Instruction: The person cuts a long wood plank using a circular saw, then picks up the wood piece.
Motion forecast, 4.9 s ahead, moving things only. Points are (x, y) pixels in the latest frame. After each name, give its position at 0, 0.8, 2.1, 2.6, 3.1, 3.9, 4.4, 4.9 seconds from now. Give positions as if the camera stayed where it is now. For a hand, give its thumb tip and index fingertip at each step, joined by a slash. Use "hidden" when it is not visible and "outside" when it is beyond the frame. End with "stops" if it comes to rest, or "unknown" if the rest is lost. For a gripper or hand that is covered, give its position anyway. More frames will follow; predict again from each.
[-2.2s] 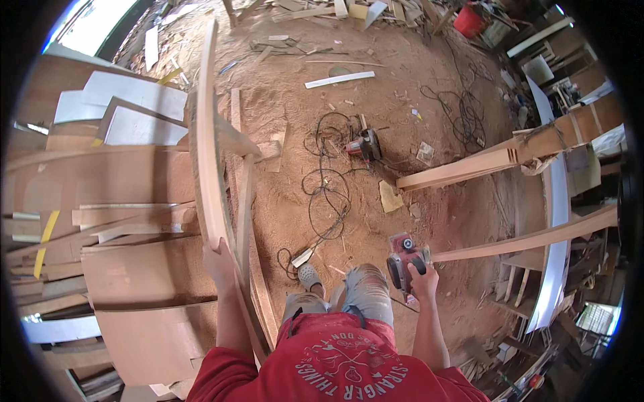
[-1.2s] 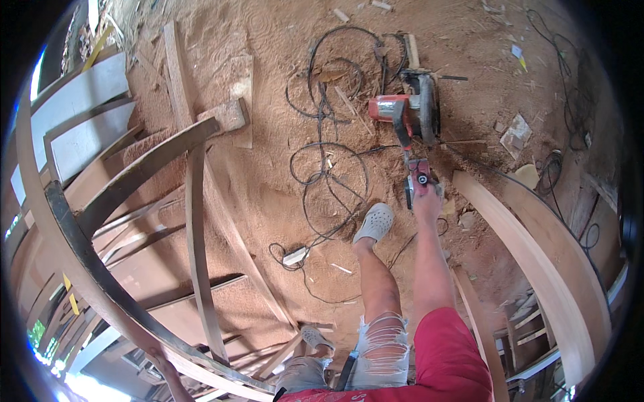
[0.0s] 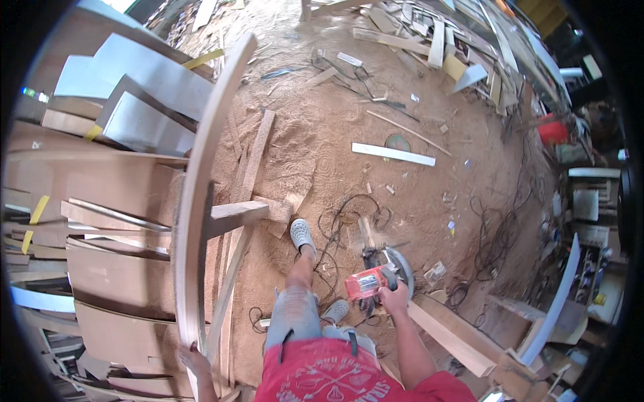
red and grey circular saw: (380, 278) (349, 73) (246, 10) (245, 6) (250, 9) (247, 12) (247, 13) (243, 18)
long pale wood plank: (188, 301) (171, 239) (163, 171) (163, 171) (162, 153) (176, 212) (176, 212) (171, 217)
left hand: (193, 348)/(184, 346) (218, 185)/(200, 178) (249, 84)/(239, 90) (268, 47)/(267, 61) (224, 5)/(218, 28) (215, 41)/(216, 90) stops
right hand: (384, 283)/(385, 282) (364, 72)/(366, 74) outside outside/(250, 5) (261, 5)/(256, 14) stops

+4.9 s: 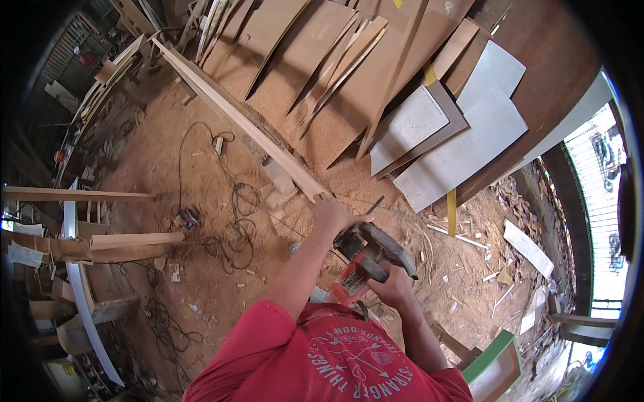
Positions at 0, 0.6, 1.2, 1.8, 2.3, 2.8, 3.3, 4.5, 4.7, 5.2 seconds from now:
red and grey circular saw: (368, 259) (363, 255) (353, 246) (348, 240) (344, 238) (343, 235) (339, 231) (330, 221) (328, 220) (326, 217)
long pale wood plank: (252, 129) (243, 124) (238, 117) (235, 115) (237, 118) (238, 119) (236, 116) stops
left hand: (372, 222)/(328, 200) (365, 218)/(323, 191) (359, 212)/(321, 189) (353, 206)/(317, 190) (350, 202)/(314, 188) (351, 201)/(313, 180) (343, 197)/(303, 171) (334, 190)/(300, 173) (333, 187)/(298, 174) (329, 184)/(298, 175)
right hand: (370, 280)/(377, 273) (364, 276)/(371, 271) (357, 269)/(363, 262) (351, 263)/(359, 256) (347, 261)/(353, 254) (344, 257)/(351, 249) (340, 255)/(347, 248) (329, 244)/(337, 238) (328, 242)/(335, 236) (323, 238)/(330, 232)

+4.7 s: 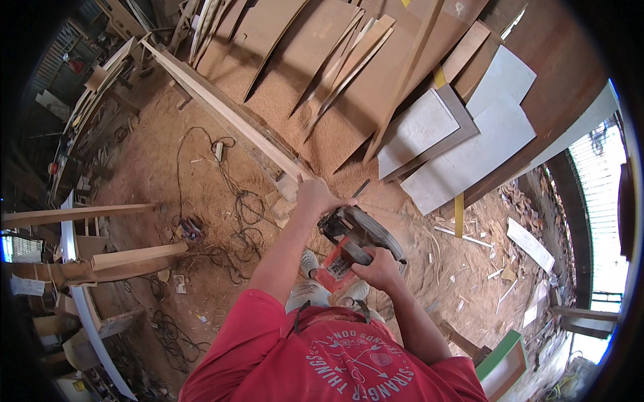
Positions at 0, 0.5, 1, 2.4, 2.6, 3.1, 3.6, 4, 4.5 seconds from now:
red and grey circular saw: (354, 242) (351, 239) (347, 237) (334, 225) (333, 223) (327, 217) (318, 212) stops
long pale wood plank: (240, 123) (240, 122) (239, 120) (230, 114) (230, 114) (227, 111) (219, 107) (211, 99) (216, 103)
left hand: (355, 207)/(316, 190) (351, 202)/(315, 191) (348, 200)/(313, 188) (281, 155)/(252, 134) (280, 154)/(251, 134) (279, 156)/(252, 135) (280, 156)/(253, 136) (255, 126)/(236, 124) (241, 114)/(223, 113)
right hand: (356, 266)/(360, 258) (350, 263)/(355, 254) (346, 259)/(350, 250) (334, 254)/(342, 246) (332, 252)/(339, 245) (324, 244)/(332, 237) (319, 236)/(329, 232) (322, 240)/(333, 236) (321, 244)/(333, 240)

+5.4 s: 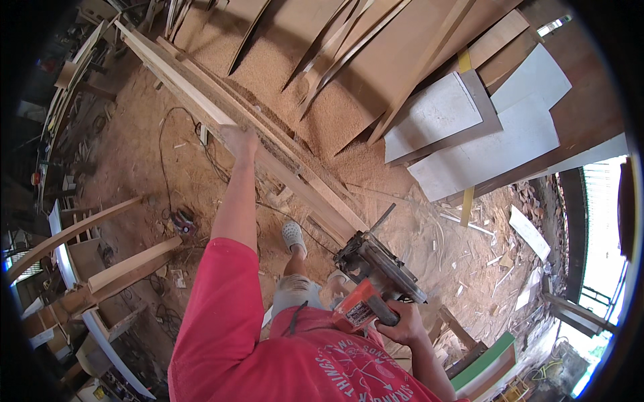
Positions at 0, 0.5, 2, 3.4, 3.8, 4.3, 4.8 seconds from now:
red and grey circular saw: (372, 281) (366, 274) (338, 251) (290, 208) (285, 197) (265, 180) (267, 183)
long pale wood plank: (216, 116) (214, 112) (218, 121) (206, 107) (207, 102) (208, 106) (198, 96)
left hand: (247, 127)/(225, 126) (247, 129)/(225, 125) (244, 128)/(228, 126) (244, 126)/(213, 118) (241, 125)/(212, 117) (244, 124)/(214, 114) (201, 80)/(174, 73)
right hand: (377, 327)/(384, 314) (371, 319)/(378, 306) (320, 291)/(331, 277) (273, 244)/(285, 233) (261, 231)/(273, 218) (247, 216)/(260, 202) (253, 224)/(272, 216)

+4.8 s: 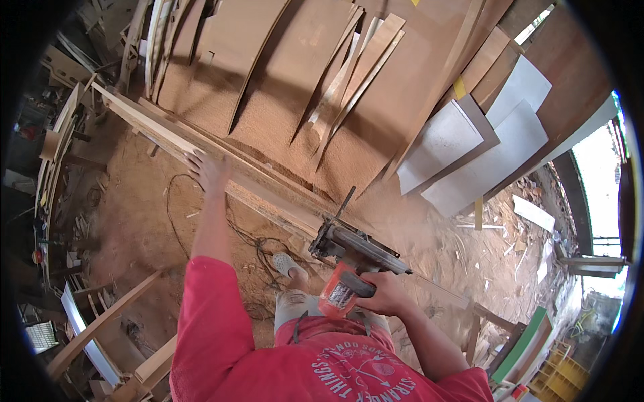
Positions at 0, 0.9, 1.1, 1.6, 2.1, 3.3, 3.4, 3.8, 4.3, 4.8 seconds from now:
red and grey circular saw: (352, 261) (344, 258) (338, 254) (331, 250) (318, 242) (278, 224) (279, 222) (264, 213) (252, 205) (241, 197)
long pale wood plank: (226, 173) (251, 183) (259, 193) (263, 197) (263, 197) (252, 186) (255, 188) (248, 184) (248, 182) (243, 179)
left hand: (226, 156)/(192, 150) (219, 158)/(198, 143) (212, 157)/(192, 144) (213, 157)/(193, 143) stops
right hand: (354, 301)/(363, 288) (343, 296)/(352, 283) (335, 293)/(344, 279) (323, 289)/(333, 275) (312, 283)/(321, 268) (278, 260)/(291, 250) (272, 257)/(285, 248) (256, 248)/(270, 238) (240, 239)/(252, 228) (229, 230)/(241, 220)

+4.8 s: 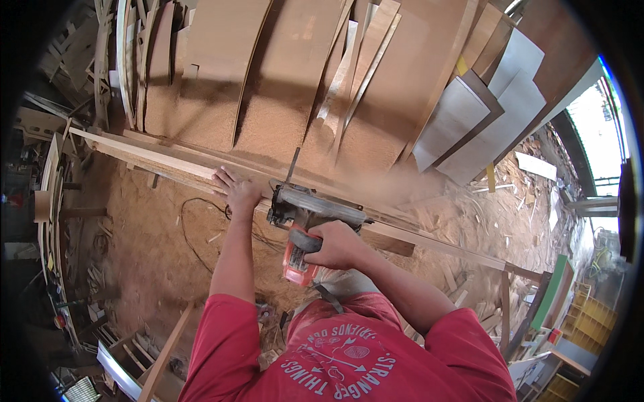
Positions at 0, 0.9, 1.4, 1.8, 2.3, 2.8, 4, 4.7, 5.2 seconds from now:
red and grey circular saw: (310, 221) (285, 215) (270, 210) (262, 205) (254, 201) (248, 205) (214, 190) (197, 182) (182, 178)
long pale wood plank: (284, 195) (275, 195) (271, 192) (269, 192) (258, 185) (237, 185) (241, 183) (243, 190) (233, 186)
left hand: (250, 180)/(221, 168) (239, 185)/(224, 170) (234, 187)/(222, 167) (233, 190)/(223, 168) (221, 180)/(213, 168) (171, 156)/(151, 153) (172, 162)/(154, 153) (168, 165)/(155, 154) (166, 167)/(157, 155)
right hand: (309, 258)/(314, 243) (289, 250)/(296, 237) (275, 243)/(282, 231) (265, 238)/(273, 227) (256, 236)/(263, 221) (255, 239)/(263, 227) (214, 224)/(227, 214) (186, 215)/(198, 206) (172, 207)/(183, 199)

